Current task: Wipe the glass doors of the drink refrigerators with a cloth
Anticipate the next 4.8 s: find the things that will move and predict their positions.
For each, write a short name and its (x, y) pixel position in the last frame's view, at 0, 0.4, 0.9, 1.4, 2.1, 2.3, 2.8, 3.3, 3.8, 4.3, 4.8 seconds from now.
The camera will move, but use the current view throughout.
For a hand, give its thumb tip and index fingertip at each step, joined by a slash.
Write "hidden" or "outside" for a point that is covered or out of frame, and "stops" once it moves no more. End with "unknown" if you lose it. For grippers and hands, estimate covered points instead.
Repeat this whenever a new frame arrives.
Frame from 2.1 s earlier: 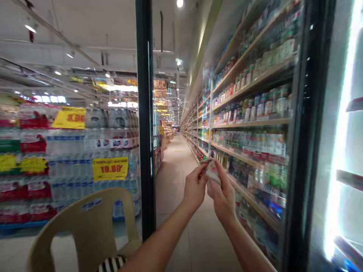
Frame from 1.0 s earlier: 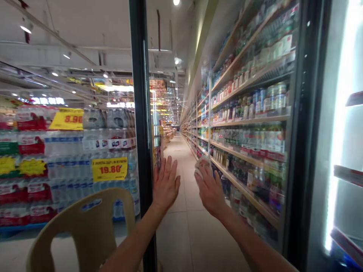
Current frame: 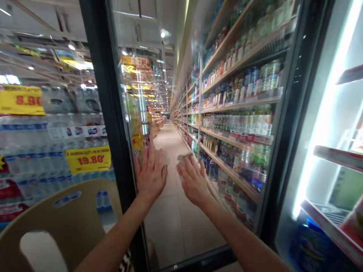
small whitish cleaning cloth: (185, 162) (204, 159) (239, 143) (243, 101) (225, 37) (197, 48) (211, 42) (268, 45) (219, 60) (209, 64) (211, 69)
left hand: (165, 165)/(162, 150) (169, 168)/(168, 155) (168, 169)/(169, 155) (175, 123)/(165, 99) (157, 94)/(146, 66) (166, 71)/(152, 40) (166, 72)/(154, 47) (165, 72)/(155, 48) (168, 72)/(157, 46) (179, 78)/(176, 53) (218, 86)/(221, 75)
right hand: (190, 171)/(185, 157) (209, 169)/(206, 156) (230, 155)/(233, 141) (226, 113)/(239, 93) (204, 61)/(205, 41) (200, 68)/(194, 48) (210, 63)/(205, 45) (247, 54)/(252, 38) (219, 78)/(218, 57) (202, 82)/(205, 57) (209, 107)/(219, 77)

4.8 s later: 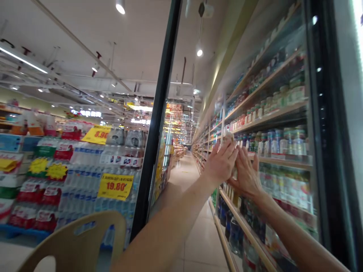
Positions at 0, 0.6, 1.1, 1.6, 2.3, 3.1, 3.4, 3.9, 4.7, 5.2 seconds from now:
small whitish cleaning cloth: (230, 142) (216, 139) (200, 134) (173, 120) (205, 134) (198, 130) (215, 145) (219, 142) (237, 151) (235, 158)
left hand: (235, 158)/(239, 148) (224, 155)/(222, 141) (207, 148)/(206, 134) (192, 137)/(187, 123) (210, 149)/(211, 136) (209, 148)/(207, 134) (223, 166)/(224, 148) (202, 169)/(198, 145) (216, 174)/(214, 154) (215, 174)/(212, 156)
right hand: (228, 171)/(237, 150) (235, 166)/(244, 151) unknown

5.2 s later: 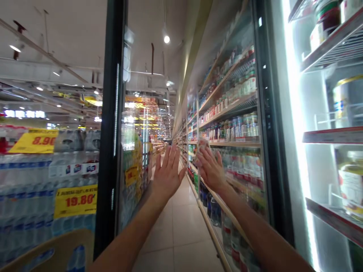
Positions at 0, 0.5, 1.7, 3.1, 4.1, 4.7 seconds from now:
small whitish cleaning cloth: (202, 147) (215, 156) (171, 191) (242, 184) (213, 182) (164, 178)
left hand: (185, 166)/(179, 149) (183, 175)/(179, 158) (152, 205)/(148, 190) (174, 208)/(173, 193) (160, 216)/(161, 199) (141, 199)/(135, 181)
right hand: (204, 165)/(199, 153) (213, 171)/(211, 159) (177, 205)/(171, 193) (232, 198)/(234, 183) (204, 201)/(205, 187) (170, 192)/(164, 181)

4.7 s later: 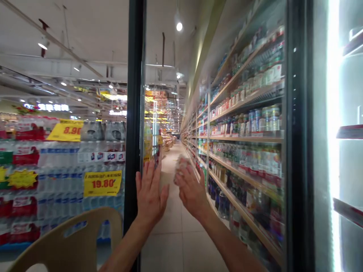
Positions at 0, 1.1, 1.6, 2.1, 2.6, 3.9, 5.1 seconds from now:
small whitish cleaning cloth: (183, 166) (262, 140) (241, 114) (214, 105) (215, 95) (162, 114) (219, 119)
left hand: (164, 183)/(160, 166) (199, 159)/(195, 141) (199, 140)/(194, 122) (190, 121)/(183, 104) (184, 113)/(177, 97) (162, 99)/(155, 77) (200, 132)/(199, 115)
right hand: (189, 180)/(184, 169) (251, 149)/(256, 138) (235, 130)/(234, 119) (221, 119)/(217, 107) (215, 112)/(210, 100) (161, 123)/(151, 112) (223, 132)/(218, 120)

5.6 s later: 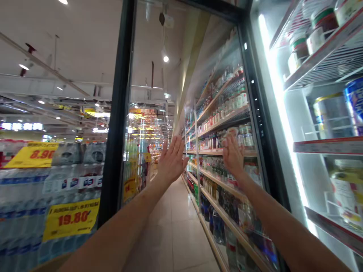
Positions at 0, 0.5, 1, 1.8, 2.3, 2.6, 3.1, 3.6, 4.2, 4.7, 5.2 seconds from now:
small whitish cleaning cloth: (231, 137) (248, 150) (222, 150) (181, 131) (132, 163) (158, 160) (190, 167) (238, 161) (205, 191) (211, 203) (235, 214)
left hand: (188, 156)/(184, 141) (196, 164)/(194, 148) (198, 170)/(196, 153) (151, 157)/(146, 137) (130, 161)/(124, 140) (144, 178)/(141, 157) (171, 184)/(166, 165) (189, 195)/(186, 175) (188, 212)/(185, 191) (185, 229)/(183, 206) (177, 250)/(178, 226)
right hand: (222, 148)/(223, 136) (237, 156)/(242, 146) (221, 166)/(219, 153) (178, 146)/(176, 134) (135, 177)/(126, 169) (161, 177)/(154, 166) (190, 177)/(184, 166) (228, 173)/(231, 161) (208, 203)/(204, 189) (209, 216)/(206, 202) (226, 231)/(225, 216)

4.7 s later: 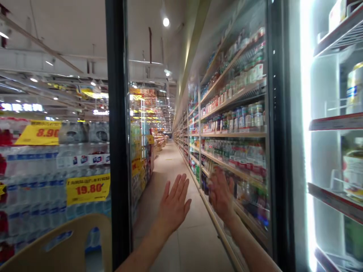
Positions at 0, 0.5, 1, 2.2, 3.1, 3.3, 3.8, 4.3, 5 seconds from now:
small whitish cleaning cloth: (216, 177) (238, 186) (253, 195) (206, 158) (245, 148) (245, 144) (254, 130) (240, 113) (239, 103)
left hand: (191, 197)/(189, 178) (184, 212)/(184, 194) (194, 221)/(194, 203) (156, 198)/(151, 181) (192, 165)/(189, 148) (194, 162)/(191, 144) (192, 146)/(190, 129) (190, 134)/(185, 117) (178, 116)/(172, 98)
right hand: (213, 187)/(212, 175) (228, 200)/(229, 188) (243, 201)/(251, 190) (197, 177)/(196, 164) (239, 161)/(240, 149) (239, 154)/(238, 142) (242, 135)/(245, 124) (232, 124)/(235, 112) (228, 113)/(229, 102)

